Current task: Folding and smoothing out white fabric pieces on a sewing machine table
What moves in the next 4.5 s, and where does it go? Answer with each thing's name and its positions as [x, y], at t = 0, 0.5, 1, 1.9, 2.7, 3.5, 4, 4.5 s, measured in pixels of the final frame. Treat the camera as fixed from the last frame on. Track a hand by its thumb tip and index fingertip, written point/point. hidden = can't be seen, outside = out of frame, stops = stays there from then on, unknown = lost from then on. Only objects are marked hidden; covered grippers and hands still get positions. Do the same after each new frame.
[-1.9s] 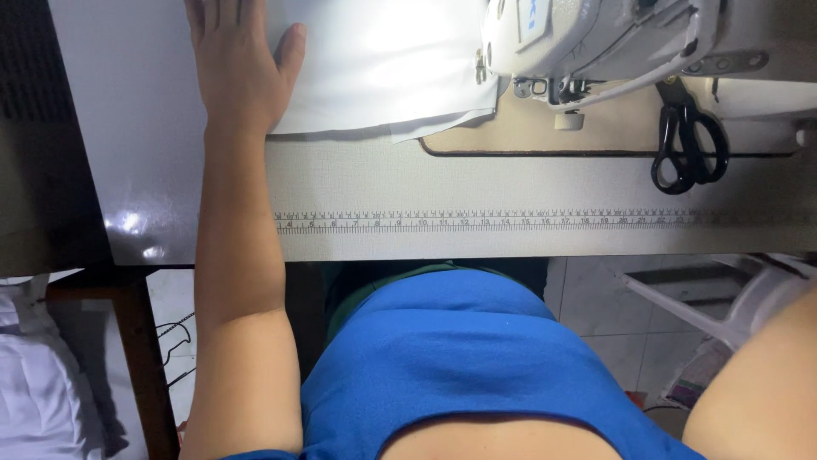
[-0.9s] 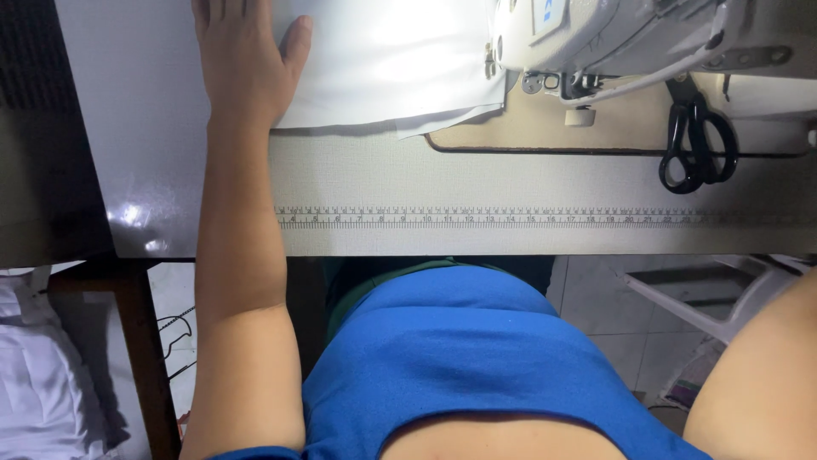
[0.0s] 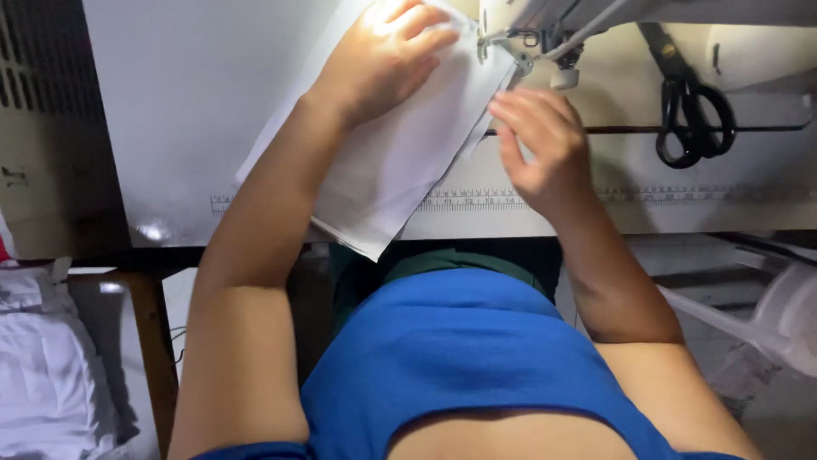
white fabric piece: [389, 125] [406, 127] [415, 140] [426, 150] [418, 185] [423, 168] [429, 161] [428, 159]
left hand: [432, 60]/[447, 42] [434, 65]/[433, 6] [437, 75]/[425, 19] [401, 226]/[412, 178] [384, 283]/[392, 271] [429, 236]/[443, 204] [429, 104]/[411, 40] [430, 103]/[411, 38]
right hand: [508, 123]/[496, 108] [484, 96]/[495, 50] [477, 99]/[499, 44] [535, 231]/[508, 226] [461, 269]/[453, 260] [473, 293]/[449, 264] [474, 271]/[455, 258] [479, 265]/[458, 255]

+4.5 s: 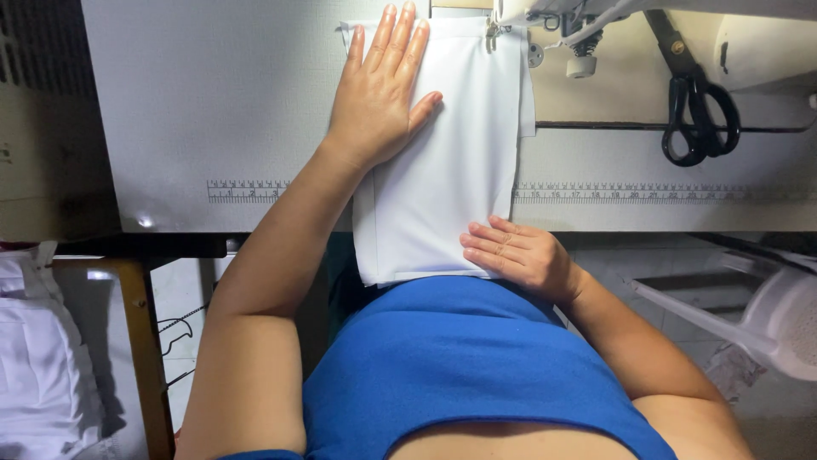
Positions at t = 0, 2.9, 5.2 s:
white fabric piece: [438, 151] [427, 60] [420, 14]
left hand: [441, 94]/[424, 25] [456, 53]/outside outside
right hand: [489, 262]/[467, 252] [478, 144]/[458, 133] [488, 80]/[477, 81]

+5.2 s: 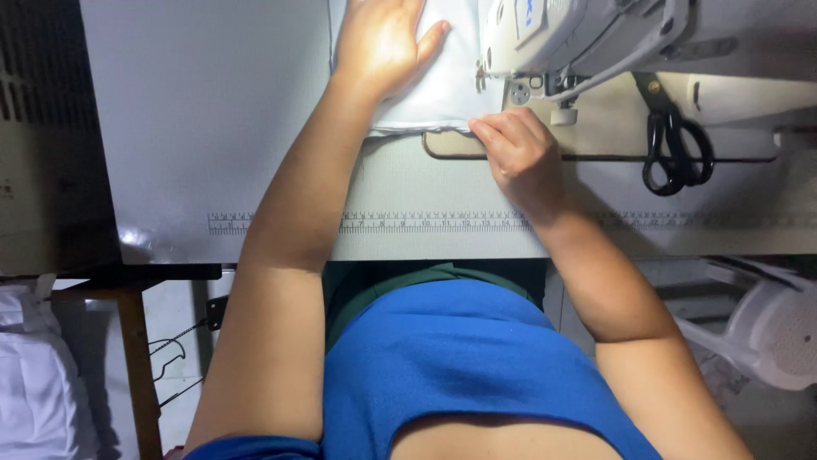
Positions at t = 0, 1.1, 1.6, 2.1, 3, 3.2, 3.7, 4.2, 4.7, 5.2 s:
white fabric piece: [419, 57] [391, 114] [398, 135] [407, 138] [405, 142] [407, 136] [406, 144] [403, 139] [402, 131] [401, 127]
left hand: [446, 23]/outside [387, 106]/[381, 52] [422, 129]/[411, 69] [438, 141]/[420, 76] [351, 157]/[337, 100] [419, 232]/[413, 204] [435, 205]/[439, 203] [378, 214]/[367, 161] [351, 144]/[319, 87] [350, 138]/[318, 80]
right hand: [483, 122]/[473, 123] [500, 133]/[497, 109] [481, 129]/[495, 82] [493, 136]/[506, 82] [495, 228]/[502, 195] [499, 209]/[498, 197] [484, 203]/[480, 185] [499, 199]/[484, 195] [519, 191]/[497, 187] [513, 189]/[494, 187]

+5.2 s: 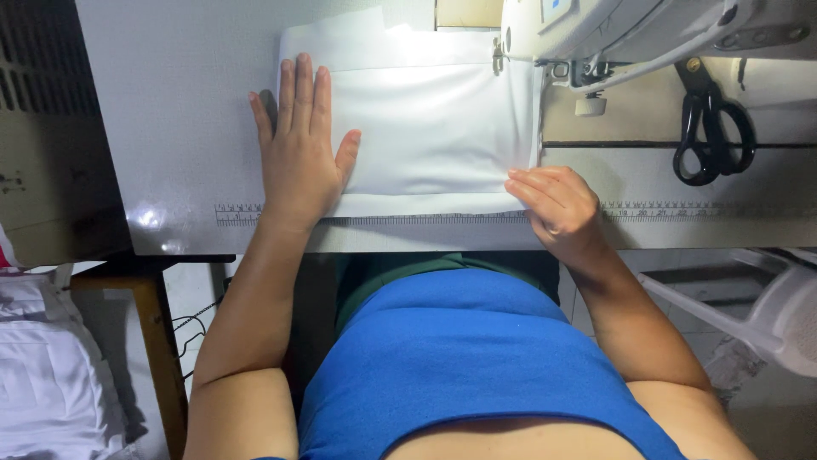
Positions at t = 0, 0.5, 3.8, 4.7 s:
white fabric piece: [411, 120] [411, 118] [397, 52] [438, 161]
right hand: [529, 185]/[509, 184] [528, 187]/[508, 185] [525, 95]/[505, 91] [502, 108]/[529, 56]

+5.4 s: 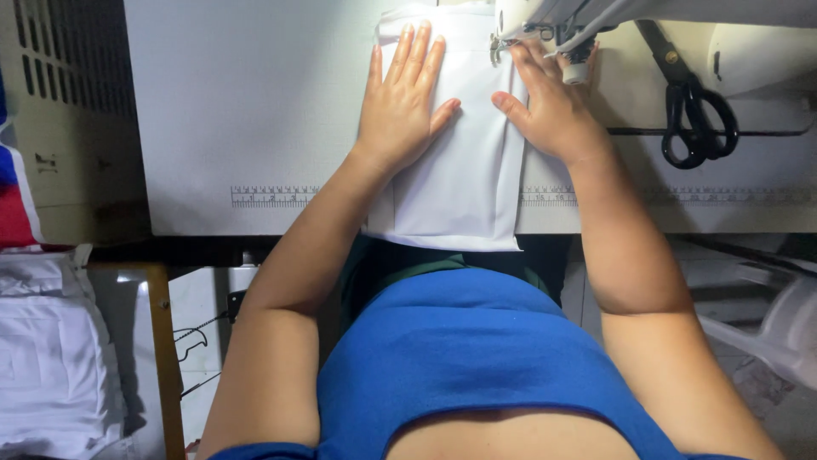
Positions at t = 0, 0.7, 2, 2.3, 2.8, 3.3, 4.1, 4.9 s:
white fabric piece: [447, 130] [455, 129] [454, 134] [452, 130] [454, 123] [453, 122] [450, 107] [448, 87]
left hand: [458, 101]/[442, 40] [450, 254]/[479, 210] [454, 117]/[442, 57] [451, 104]/[431, 42] [442, 92]/[417, 29] [442, 92]/[417, 29] [462, 106]/[450, 46] [468, 109]/[459, 44]
right hand: [496, 96]/[509, 54] [495, 237]/[497, 176] [504, 233]/[491, 223] [508, 227]/[492, 220] [509, 226]/[494, 219] [509, 225]/[493, 217] [499, 207]/[485, 197] [518, 172]/[487, 161]

